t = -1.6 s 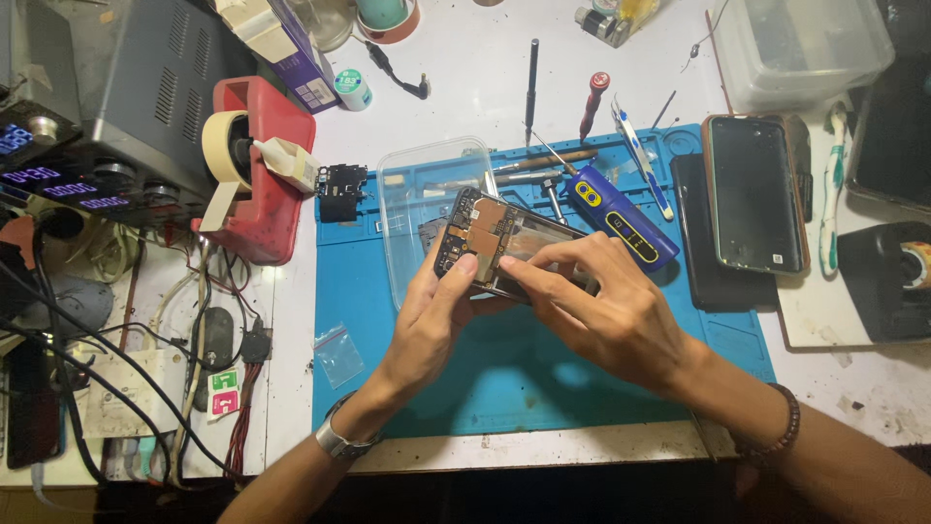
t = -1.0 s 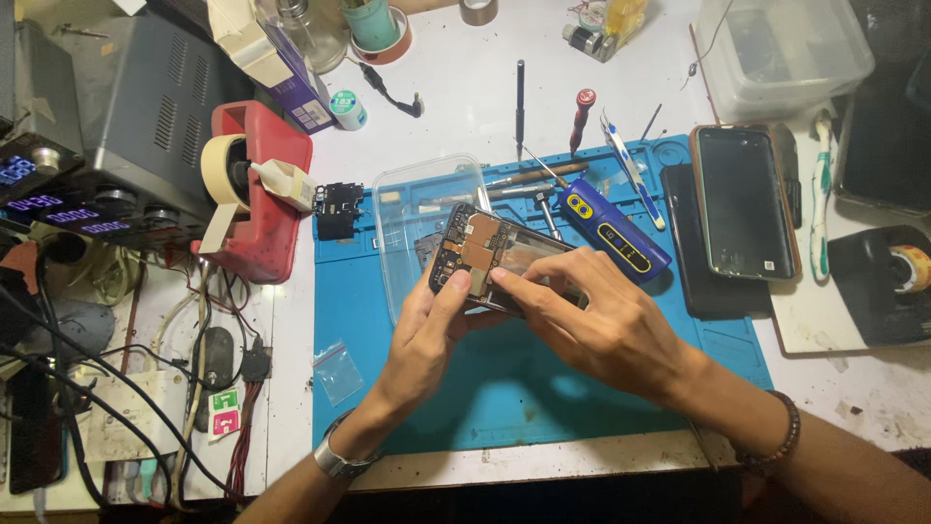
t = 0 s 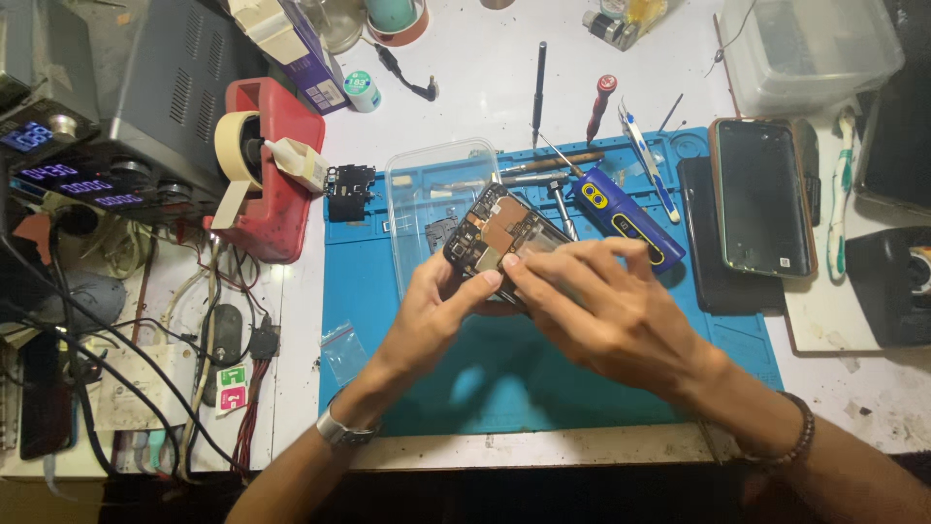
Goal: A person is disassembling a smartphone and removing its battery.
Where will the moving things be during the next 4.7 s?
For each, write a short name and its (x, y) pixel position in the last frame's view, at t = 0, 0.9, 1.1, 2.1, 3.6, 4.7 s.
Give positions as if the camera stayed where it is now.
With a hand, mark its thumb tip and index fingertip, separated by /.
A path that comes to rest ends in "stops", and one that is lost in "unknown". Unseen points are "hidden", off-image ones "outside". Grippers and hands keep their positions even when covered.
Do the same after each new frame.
opened smartphone with exposed internals: (518, 253) (512, 289) (512, 290) (523, 264) (538, 241) (530, 237)
left hand: (496, 272)/(512, 247) (498, 269)/(502, 266) (495, 265)/(499, 261) (534, 301)/(531, 255) (529, 247)/(538, 242) (517, 244)/(526, 233)
right hand: (524, 289)/(513, 263) (548, 280)/(534, 266) (544, 284)/(529, 268) (566, 254)/(555, 231) (561, 286)/(571, 254) (557, 288)/(570, 288)

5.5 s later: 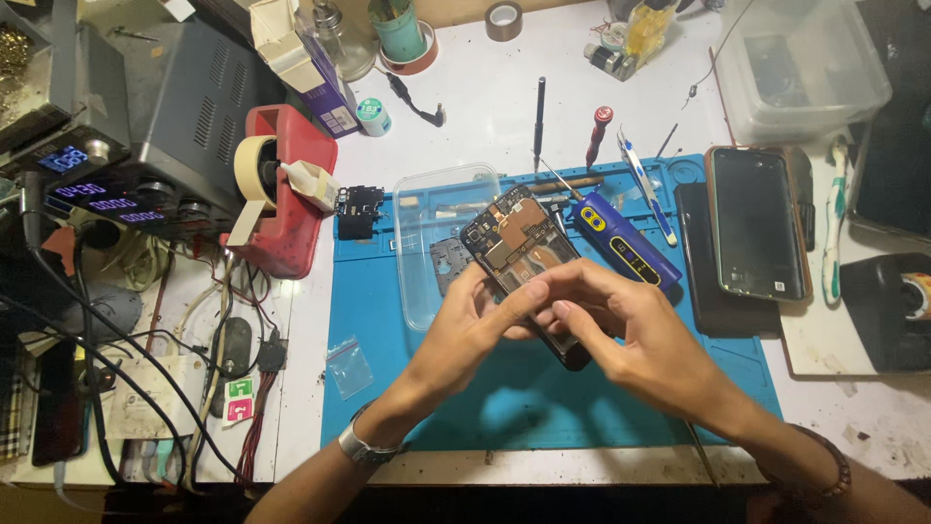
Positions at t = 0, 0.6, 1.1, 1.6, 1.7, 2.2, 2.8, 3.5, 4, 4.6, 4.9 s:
opened smartphone with exposed internals: (532, 268) (450, 207) (360, 174) (388, 185) (387, 184) (374, 182) (355, 175) (320, 167) (322, 170) (396, 185) (400, 215)
silver phone battery with yellow edge: hidden hidden (501, 255) (501, 255) (501, 255) (501, 255) (479, 237) (464, 219) (469, 223) (608, 249) (610, 317)
left hand: (539, 286)/(546, 264) (441, 238)/(430, 203) (354, 203)/(335, 164) (378, 210)/(365, 175) (377, 210)/(364, 179) (367, 209)/(353, 176) (359, 203)/(340, 167) (327, 200)/(304, 172) (330, 202)/(302, 173) (381, 211)/(366, 174) (384, 222)/(380, 171)
right hand: (556, 311)/(532, 294) (591, 279)/(567, 250) outside unknown

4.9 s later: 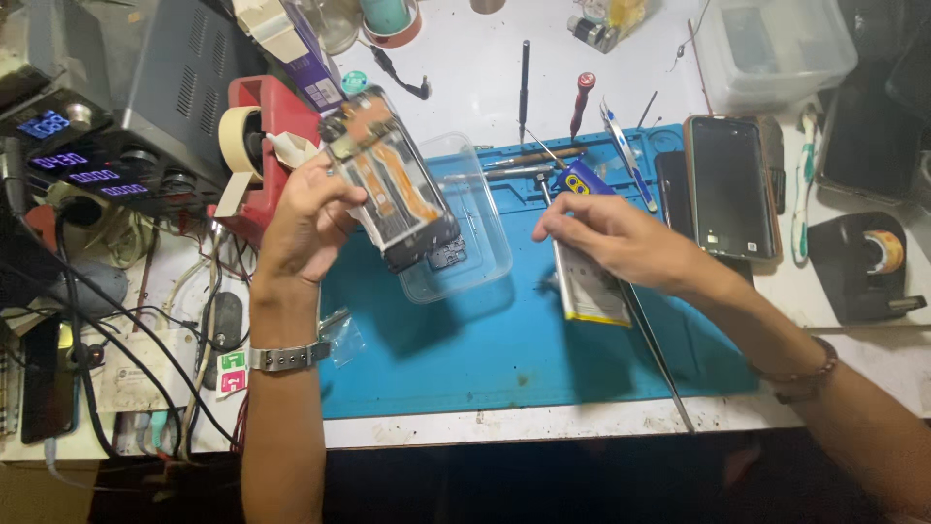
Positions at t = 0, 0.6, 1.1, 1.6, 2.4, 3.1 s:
opened smartphone with exposed internals: (388, 178) (435, 186) (445, 213) (462, 188) (491, 83) (491, 83)
silver phone battery with yellow edge: (591, 277) (591, 308) (581, 326) (624, 295) (483, 312) (486, 323)
clear plastic tub: (449, 221) (448, 220) (439, 221) (452, 192) (487, 91) (487, 91)
left hand: (373, 186)/(368, 137) (417, 196)/(376, 129) (378, 167)/(350, 124) (404, 210)/(405, 157) (406, 96)/(385, 74) (503, 366)/(495, 310)
right hand: (550, 225)/(543, 245) (517, 247)/(529, 286) (496, 270)/(515, 306) (585, 263)/(563, 248) (510, 336)/(483, 336) (644, 322)/(678, 311)

